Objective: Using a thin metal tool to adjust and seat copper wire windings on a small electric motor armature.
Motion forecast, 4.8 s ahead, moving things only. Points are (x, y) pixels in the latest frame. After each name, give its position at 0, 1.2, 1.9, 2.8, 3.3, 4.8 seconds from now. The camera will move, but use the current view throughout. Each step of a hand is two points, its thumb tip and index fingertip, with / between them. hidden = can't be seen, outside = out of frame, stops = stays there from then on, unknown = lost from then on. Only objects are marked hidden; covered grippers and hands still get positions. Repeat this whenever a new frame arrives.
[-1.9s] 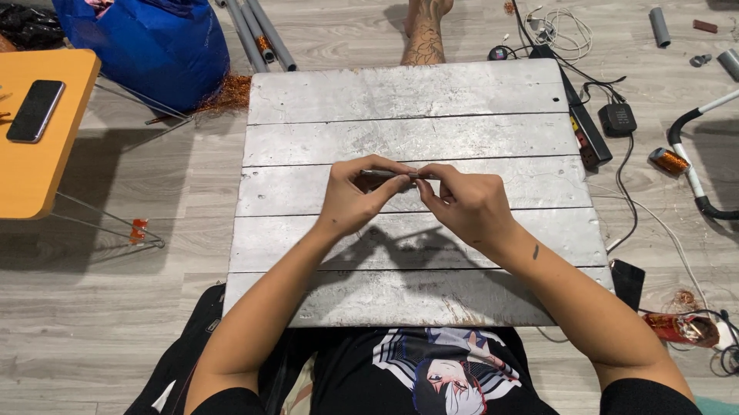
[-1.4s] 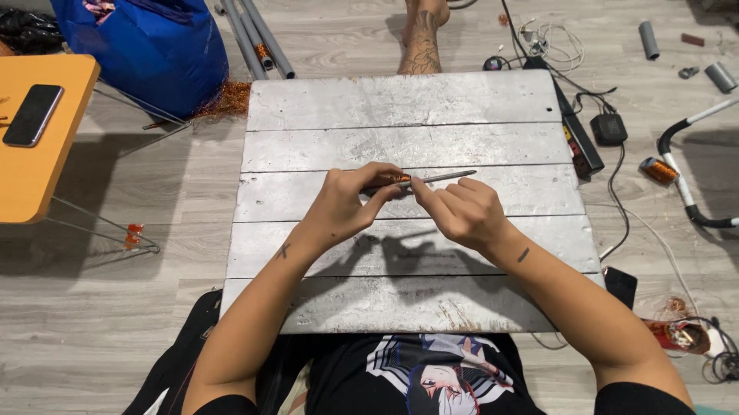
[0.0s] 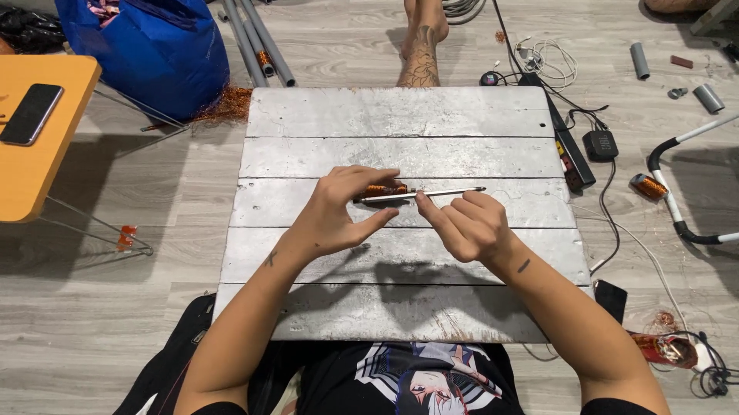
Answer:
thin metal rod tool: (420, 194) (400, 157) (423, 216) (412, 186) (444, 233) (415, 182)
left hand: (394, 212)/(399, 172) (374, 172)/(385, 163) (403, 211)/(405, 211) (387, 191)/(385, 185) (417, 229)/(418, 225) (384, 190)/(388, 184)
right hand: (425, 196)/(415, 195) (410, 196)/(402, 191) (443, 193)/(421, 185) (424, 219)/(415, 221) (440, 181)/(429, 186) (412, 230)/(387, 225)

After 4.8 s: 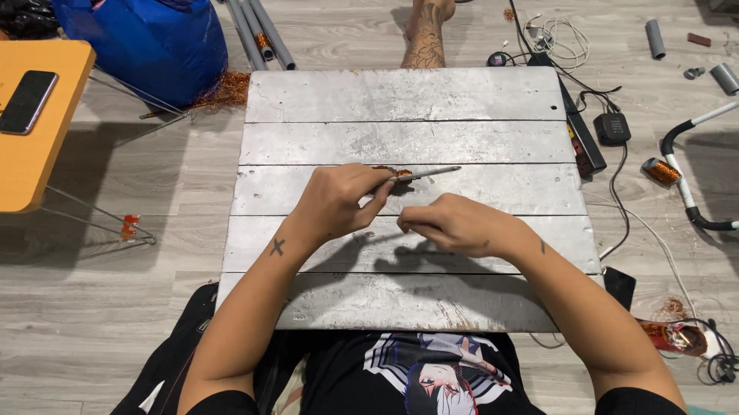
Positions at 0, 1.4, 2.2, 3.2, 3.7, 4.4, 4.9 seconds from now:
thin metal rod tool: (418, 174) (404, 202) (430, 242) (437, 219) (414, 188) (415, 170) (436, 224)
left hand: (386, 182)/(390, 176) (385, 201)/(390, 200) (401, 230)/(407, 234) (407, 216)/(417, 215) (388, 190)/(391, 187) (380, 180)/(384, 172) (405, 219)/(411, 218)
right hand: (415, 223)/(390, 218) (430, 206)/(405, 200) (444, 195)/(429, 197) (428, 187)/(414, 185) (431, 211)/(419, 208) (410, 231)/(395, 224) (449, 163)/(434, 169)

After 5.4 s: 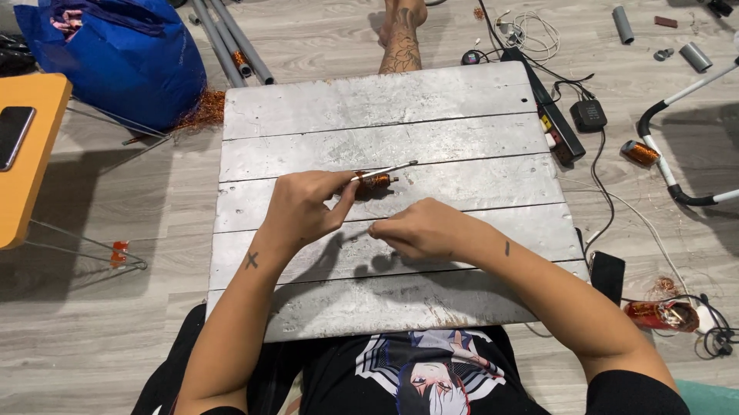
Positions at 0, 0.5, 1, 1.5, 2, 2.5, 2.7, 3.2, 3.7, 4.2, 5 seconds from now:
thin metal rod tool: (381, 172) (414, 231) (379, 176) (423, 235) (381, 182) (421, 225) (389, 181) (414, 222) (395, 185) (406, 211) (375, 180)
left hand: (354, 183)/(355, 178) (383, 227)/(390, 225) (350, 185)/(352, 180) (392, 232)/(400, 229) (353, 189)/(357, 185) (380, 223)/(391, 219) (353, 193)/(359, 188) (382, 221)/(389, 219) (359, 196)/(369, 189) (374, 212)/(379, 207) (349, 189)/(350, 185)
right hand: (385, 233)/(371, 233) (418, 168)/(408, 176) (385, 242)/(381, 243) (419, 177)/(407, 177) (396, 236)/(375, 235) (412, 181)/(394, 178) (394, 226)/(376, 230) (423, 171)/(408, 176) (389, 232)/(380, 238) (428, 180)/(417, 182) (390, 242)/(383, 244)

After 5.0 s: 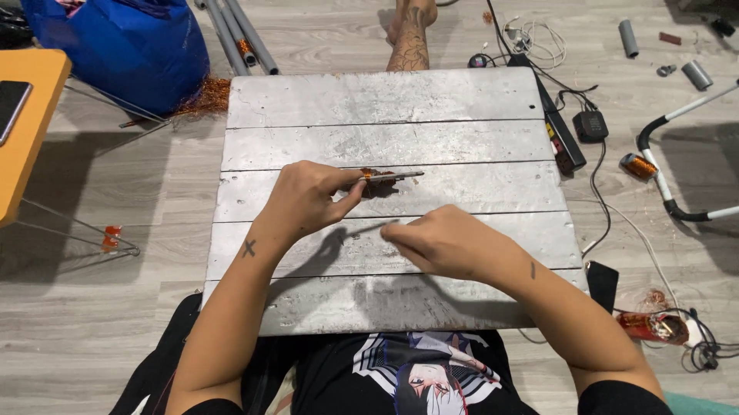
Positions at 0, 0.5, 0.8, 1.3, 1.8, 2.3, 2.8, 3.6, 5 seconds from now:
thin metal rod tool: (387, 176) (424, 223) (397, 179) (428, 217) (405, 165) (412, 200) (422, 194) (432, 221) (178, 59)
left hand: (360, 184)/(360, 180) (391, 222)/(403, 221) (371, 186)/(373, 181) (374, 210)/(391, 208) (356, 171)/(364, 175) (371, 188)/(380, 192) (388, 196)/(379, 193) (403, 213)/(398, 211) (199, 93)/(209, 79)
right hand: (399, 240)/(392, 241) (416, 189)/(400, 187) (401, 244)/(397, 247) (449, 154)/(439, 156) (402, 224)/(390, 222) (438, 175)/(418, 169) (413, 195)/(389, 187) (440, 163)/(422, 164) (468, 139)/(459, 139)

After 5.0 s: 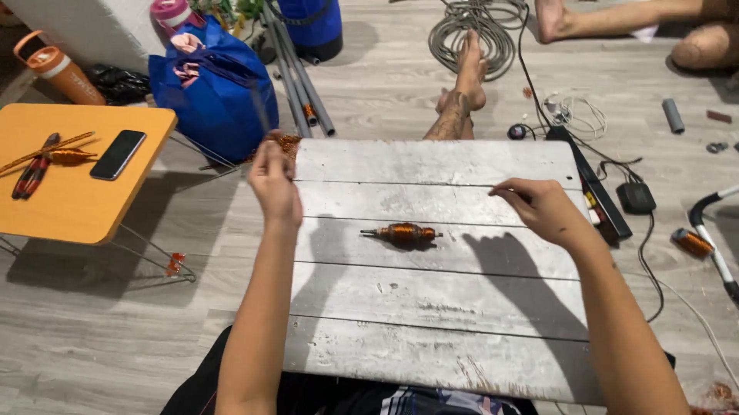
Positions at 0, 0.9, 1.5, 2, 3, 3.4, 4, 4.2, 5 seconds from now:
thin metal rod tool: (261, 115) (277, 151) (281, 120) (423, 160) (481, 258) (466, 298) (452, 286) (472, 311) (475, 286)
left hand: (272, 142)/(282, 131) (278, 174)/(282, 165) (280, 143)/(282, 133) (394, 187)/(407, 176) (447, 253)/(451, 252) (444, 286)/(444, 284) (429, 276)/(428, 275) (440, 292)/(442, 294) (447, 272)/(446, 268)
right hand: (502, 194)/(494, 193) (610, 181)/(614, 163) (581, 187)/(599, 154) (438, 216)/(437, 170) (467, 267)/(452, 272) (478, 254)/(471, 254) (475, 260)/(454, 252) (466, 255)/(444, 249) (473, 215)/(466, 219)

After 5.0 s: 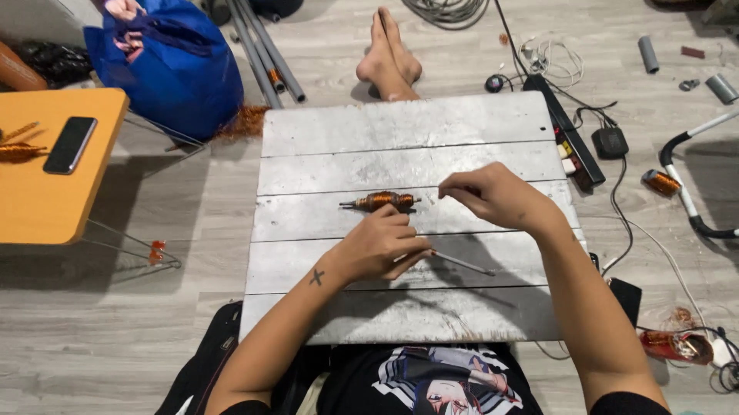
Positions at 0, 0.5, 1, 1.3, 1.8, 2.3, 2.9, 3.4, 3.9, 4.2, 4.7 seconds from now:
thin metal rod tool: (457, 262) (408, 154) (418, 182) (401, 158) (423, 198) (406, 176) (325, 137) (373, 166) (398, 183) (406, 189) (396, 177)
left hand: (430, 250)/(428, 246) (386, 178)/(382, 178) (397, 199)/(393, 199) (389, 184)/(400, 183) (406, 215)/(415, 215) (398, 195)/(404, 190) (338, 160)/(345, 160) (379, 183)/(386, 188) (401, 201)/(405, 207) (401, 213)/(403, 219) (396, 201)/(400, 210)
right hand: (451, 190)/(444, 195) (431, 217)/(415, 222) (431, 204)/(428, 208) (428, 205)/(423, 209) (537, 311)/(479, 220) (418, 219)/(409, 227) (431, 199)/(420, 180) (413, 198)/(415, 199) (421, 187)/(427, 193) (419, 187)/(425, 191) (441, 172)/(437, 176)

